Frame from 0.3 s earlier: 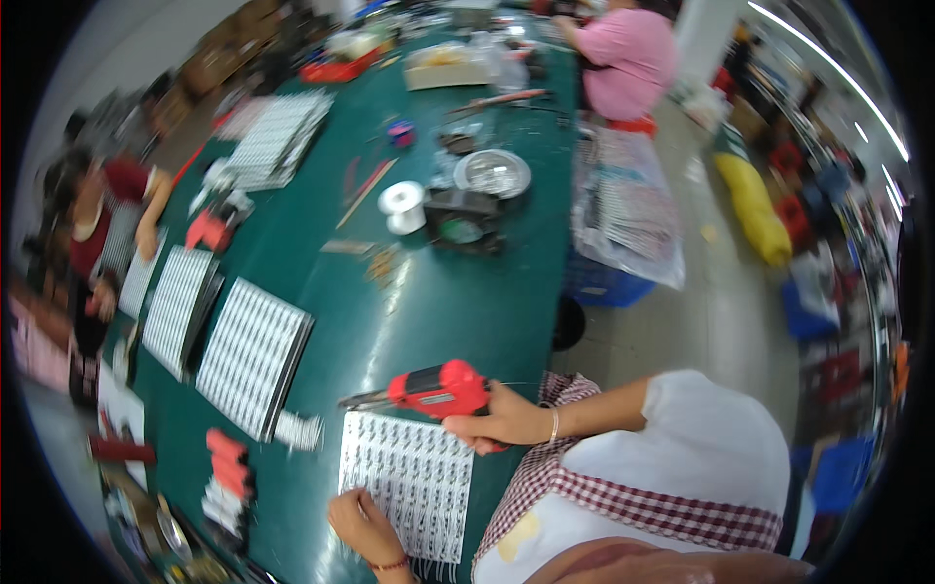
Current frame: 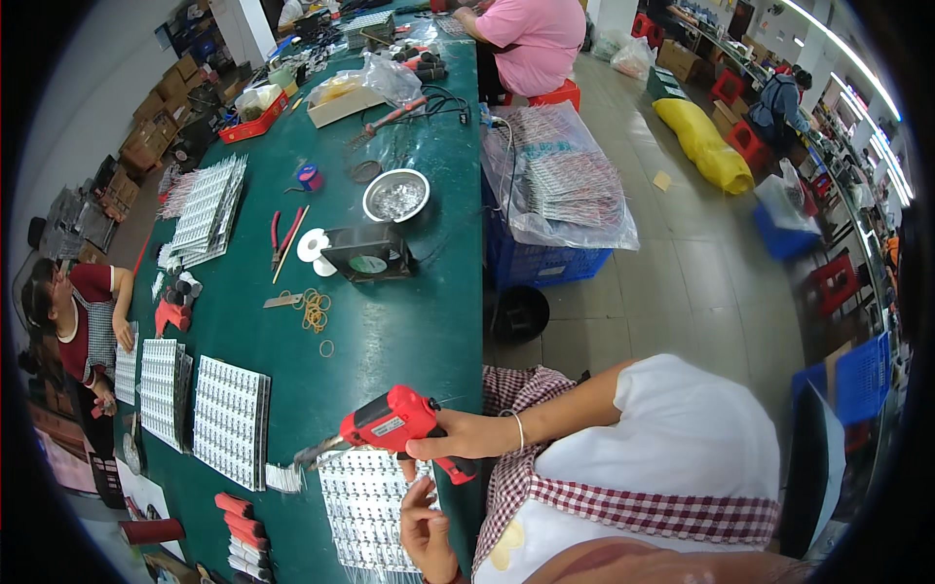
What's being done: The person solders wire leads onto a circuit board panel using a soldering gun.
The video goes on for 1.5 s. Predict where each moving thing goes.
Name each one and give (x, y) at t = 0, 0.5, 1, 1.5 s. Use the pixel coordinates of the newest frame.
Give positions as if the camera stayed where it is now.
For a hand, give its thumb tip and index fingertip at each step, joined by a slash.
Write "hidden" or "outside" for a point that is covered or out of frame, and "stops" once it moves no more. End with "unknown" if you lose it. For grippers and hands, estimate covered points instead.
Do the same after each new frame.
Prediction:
red soldering gun: (392, 420) (408, 424) (366, 460) (395, 446)
left hand: (441, 510)/(439, 512) (514, 464)/(503, 471) (487, 481)/(478, 486) (517, 469)/(510, 475)
right hand: (406, 451)/(407, 461) (459, 450)/(430, 455) (832, 261)/(821, 321) (847, 277)/(840, 291)

